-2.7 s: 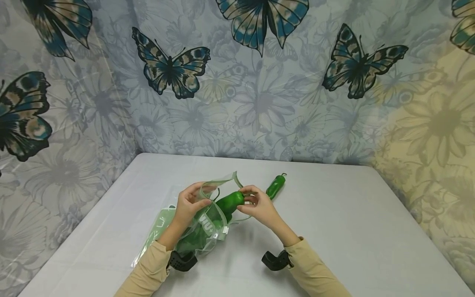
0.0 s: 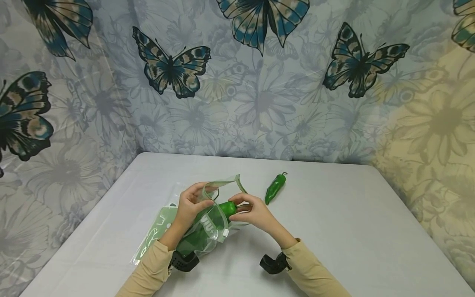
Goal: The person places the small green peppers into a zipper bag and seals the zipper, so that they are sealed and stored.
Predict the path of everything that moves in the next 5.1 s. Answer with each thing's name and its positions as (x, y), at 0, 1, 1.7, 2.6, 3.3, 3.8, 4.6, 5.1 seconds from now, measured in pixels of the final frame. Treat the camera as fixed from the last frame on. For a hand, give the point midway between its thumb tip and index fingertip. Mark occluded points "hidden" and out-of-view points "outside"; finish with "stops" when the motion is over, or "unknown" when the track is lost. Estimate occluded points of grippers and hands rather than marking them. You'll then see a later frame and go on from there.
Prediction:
small green pepper: (220, 214) (216, 217) (212, 217) (208, 220) (209, 221) (209, 223) (216, 223) (216, 223)
right hand: (236, 210) (232, 211) (227, 211) (221, 216) (221, 220) (220, 218) (246, 192) (269, 175)

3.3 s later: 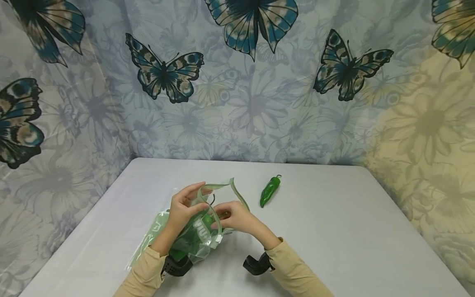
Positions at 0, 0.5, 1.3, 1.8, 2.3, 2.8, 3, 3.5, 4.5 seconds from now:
right hand: (216, 223) (214, 221) (240, 195) (262, 177) (272, 171) (283, 166) (284, 169) (285, 171) (282, 178)

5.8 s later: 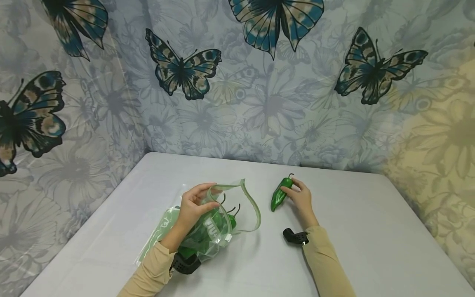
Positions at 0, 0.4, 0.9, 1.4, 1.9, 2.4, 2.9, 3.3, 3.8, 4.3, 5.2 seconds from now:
small green pepper: (281, 193) (283, 191) (281, 188) (279, 189) (278, 188) (277, 187) (277, 187) (276, 188) (274, 188) (277, 186) (261, 188)
right hand: (294, 182) (296, 179) (292, 179) (290, 180) (289, 182) (289, 180) (287, 181) (287, 183) (288, 180) (290, 177) (279, 181)

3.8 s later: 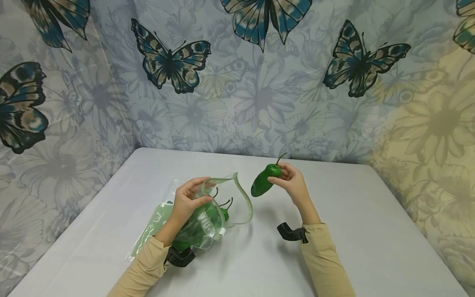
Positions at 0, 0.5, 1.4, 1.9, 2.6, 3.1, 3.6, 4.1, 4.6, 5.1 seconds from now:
small green pepper: (265, 180) (267, 178) (251, 180) (244, 183) (230, 186) (226, 189) (223, 194) (219, 197) (216, 200) (212, 205)
right hand: (278, 173) (281, 169) (269, 173) (262, 176) (247, 183) (241, 187) (236, 190) (233, 192) (233, 194) (230, 200)

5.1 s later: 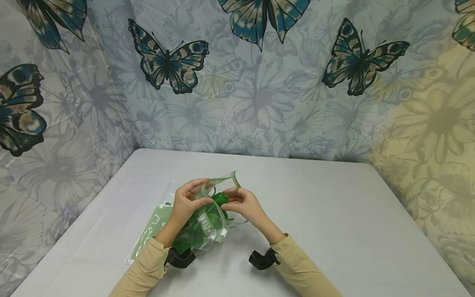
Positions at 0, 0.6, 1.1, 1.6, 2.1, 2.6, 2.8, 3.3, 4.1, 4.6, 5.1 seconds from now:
small green pepper: (212, 205) (209, 207) (206, 211) (204, 213) (200, 214) (197, 216) (197, 216) hidden hidden hidden hidden
left hand: (216, 190) (217, 190) (218, 192) (219, 193) (220, 193) (220, 194) (221, 195) (224, 195) (240, 207) (243, 226) (251, 237)
right hand: (229, 200) (227, 200) (224, 207) (221, 209) (217, 209) (218, 211) (217, 212) (228, 209) (247, 218) (256, 231) (261, 228)

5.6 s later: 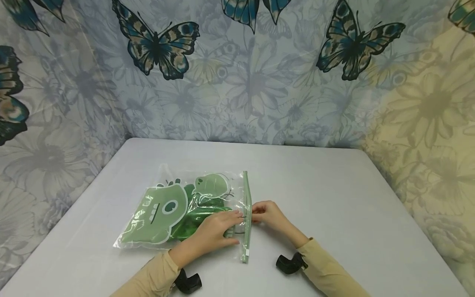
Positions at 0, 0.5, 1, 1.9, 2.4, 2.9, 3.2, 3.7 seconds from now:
right hand: (255, 217) (254, 215) (254, 217) (252, 247) (252, 250) (254, 245) (254, 240) (254, 232)

